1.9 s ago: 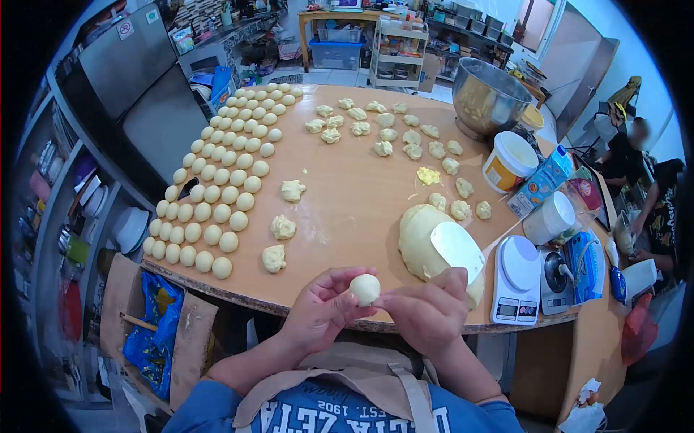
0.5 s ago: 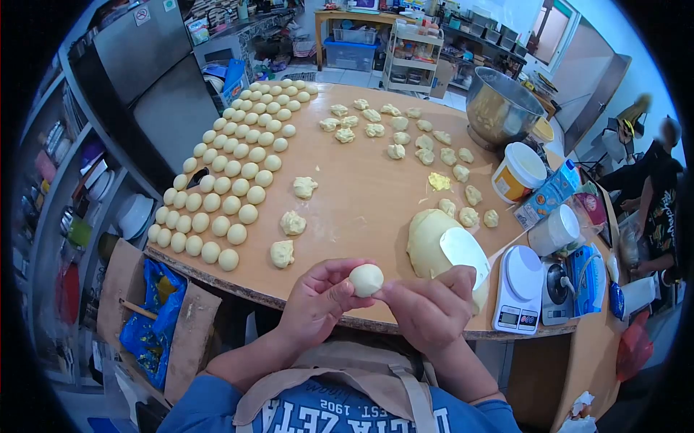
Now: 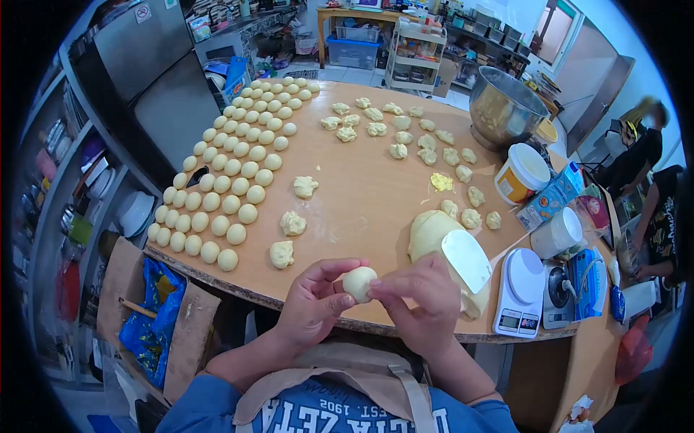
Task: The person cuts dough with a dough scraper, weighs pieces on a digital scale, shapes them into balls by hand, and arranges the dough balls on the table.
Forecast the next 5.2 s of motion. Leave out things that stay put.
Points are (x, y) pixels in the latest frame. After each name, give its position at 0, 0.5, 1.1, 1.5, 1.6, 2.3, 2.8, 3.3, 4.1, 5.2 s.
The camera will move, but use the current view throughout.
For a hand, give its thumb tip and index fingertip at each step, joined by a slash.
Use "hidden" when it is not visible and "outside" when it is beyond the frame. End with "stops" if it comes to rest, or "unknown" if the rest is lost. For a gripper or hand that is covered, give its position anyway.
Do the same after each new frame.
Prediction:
smooth dough ball: (360, 284) (358, 279) (294, 117) (299, 99) (299, 101) (299, 108) (299, 114) stops
small dough piece: (331, 122) (331, 122) (331, 122) (331, 122) (331, 122) (341, 107) (367, 264) hidden hidden (352, 267)
left hand: (348, 300)/(352, 263) (339, 288)/(354, 258) (297, 127)/(295, 106) (304, 118)/(302, 103) (309, 114)/(304, 100) (333, 106)/(337, 103) (362, 265)/(364, 231) (258, 209)/(241, 187) (252, 207)/(240, 187) (260, 204)/(251, 185)
right hand: (376, 297)/(376, 285) (402, 229)/(407, 214) (330, 268)/(337, 246) (328, 269)/(336, 244) (329, 268)/(337, 243) (347, 259)/(357, 238) (396, 234)/(399, 212) (317, 272)/(313, 239) (317, 268)/(320, 249) (334, 267)/(333, 228)

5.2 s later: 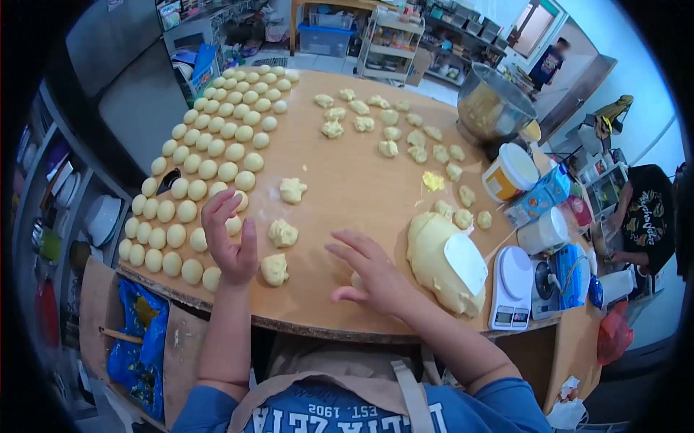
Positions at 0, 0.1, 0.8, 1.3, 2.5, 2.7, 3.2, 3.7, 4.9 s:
left hand: (252, 219)/(241, 199) (250, 218)/(238, 198) (258, 219)/(251, 199) (261, 220)/(256, 204) (257, 221)/(252, 203) (257, 220)/(253, 202) (262, 221)/(260, 204) stops
right hand: (339, 283)/(335, 242) (354, 273)/(353, 222) (339, 217)/(347, 191) (320, 200)/(329, 170) (352, 283)/(355, 275) (319, 285)/(315, 277) (352, 281)/(349, 262) (320, 269)/(317, 252) (344, 294)/(349, 280)

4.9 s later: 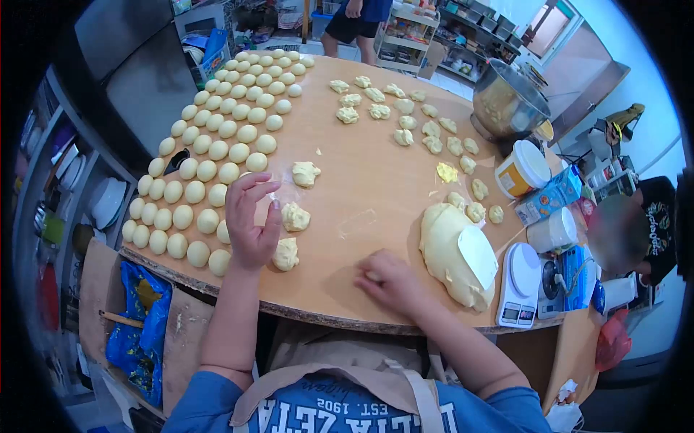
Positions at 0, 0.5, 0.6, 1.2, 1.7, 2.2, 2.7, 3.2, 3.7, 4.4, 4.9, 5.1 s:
small dough piece: (374, 275) (378, 252) (378, 253) (382, 259) (384, 268) (386, 277) (383, 261) (378, 276) (392, 279) (383, 281) (393, 273) (384, 277)
left hand: (275, 203)/(273, 185) (283, 206)/(283, 189) (281, 206)/(282, 190) (280, 206)/(281, 190) (278, 205)/(279, 189) (279, 205)/(280, 188) (285, 208)/(287, 190) (282, 206)/(284, 190) (281, 206)/(282, 189) (283, 206)/(283, 190) (286, 208)/(287, 190) (297, 213)/(299, 196)
right hand: (356, 282)/(361, 268) (360, 256)/(366, 240) (339, 267)/(348, 253) (364, 267)/(375, 252) (345, 278)/(355, 261) (366, 289)/(379, 272) (362, 270)/(375, 253) (353, 291)/(363, 266) (374, 297)/(383, 270) (364, 296)/(372, 269) (379, 290)/(384, 261) (357, 292)/(368, 256)

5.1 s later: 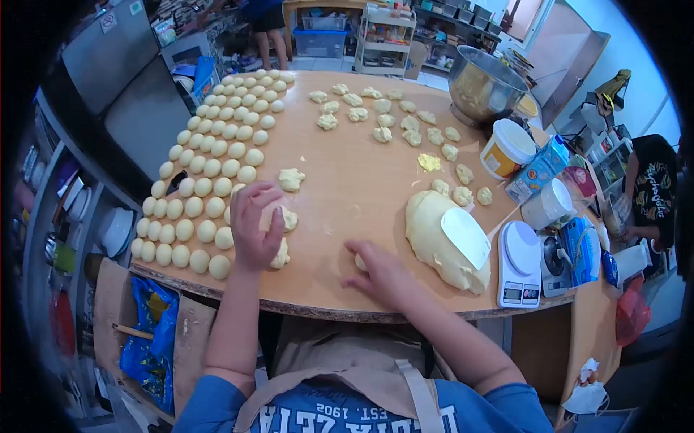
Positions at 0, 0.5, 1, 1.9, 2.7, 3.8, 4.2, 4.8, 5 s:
small dough piece: (362, 261) (393, 288) (391, 287) (367, 275) (286, 91) (287, 96) stops
small dough piece: (291, 180) (291, 180) (291, 180) (291, 180) (291, 180) (294, 179) (309, 146) (364, 250) (364, 250)
left hand: (277, 210)/(276, 194) (357, 276)/(390, 271) (377, 291)/(391, 269) (355, 277)/(362, 254) (289, 94)/(286, 82) (291, 180)/(292, 170) (299, 147)/(303, 137) (323, 189)/(309, 158) (315, 176)/(300, 156)
right hand: (345, 282)/(352, 246) (386, 309)/(409, 277) (418, 299)/(412, 285) (395, 284)/(388, 271) (330, 271)/(320, 241) (343, 261)/(337, 230) (364, 229)/(371, 202) (386, 211)/(392, 191) (389, 210)/(397, 189)

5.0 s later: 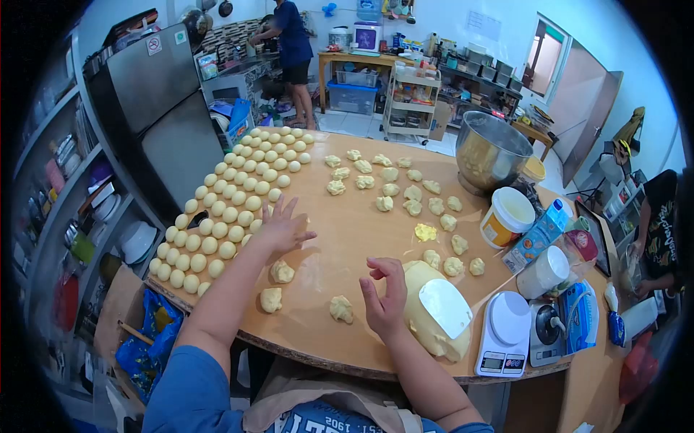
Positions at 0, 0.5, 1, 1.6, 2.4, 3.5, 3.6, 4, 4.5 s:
small dough piece: (342, 310) (342, 310) (342, 310) hidden hidden hidden (331, 325) (344, 315) (343, 317)
left hand: (314, 238)/(306, 217) (302, 210)/(323, 223) (307, 315)/(331, 247) (302, 382)/(326, 272) (180, 227)/(194, 172) (220, 238)/(217, 179) (212, 233)/(213, 177) unknown
right hand: (362, 278)/(370, 261) (362, 282)/(372, 256) (430, 299)/(435, 244) (285, 398)/(291, 303) (309, 344)/(303, 312) (303, 323)/(303, 311) (324, 329)/(324, 316) (341, 318)/(340, 310) (311, 290)/(313, 276)

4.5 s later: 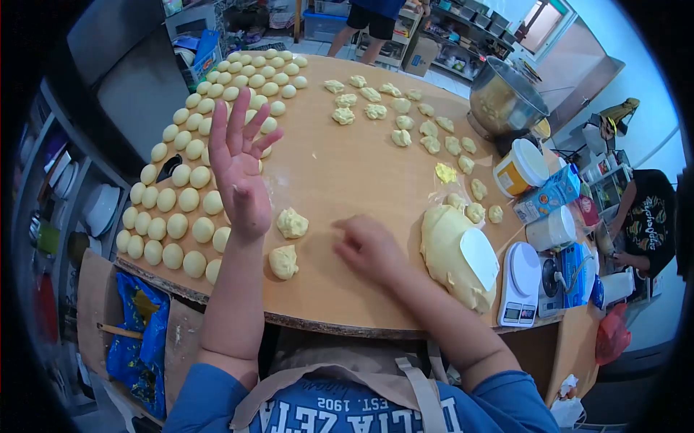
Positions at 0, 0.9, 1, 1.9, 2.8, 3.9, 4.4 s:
left hand: (238, 183)/(219, 97) (252, 180)/(227, 95) (265, 188)/(239, 99) (283, 185)/(254, 100) (288, 187)/(251, 98) (316, 207)/(271, 107) (317, 203)/(274, 106)
right hand: (337, 245)/(338, 228) (362, 279)/(362, 262) (355, 257)/(361, 240) (336, 282)/(342, 261) (405, 238)/(408, 235) (358, 259)/(371, 244) (342, 291)/(353, 274)

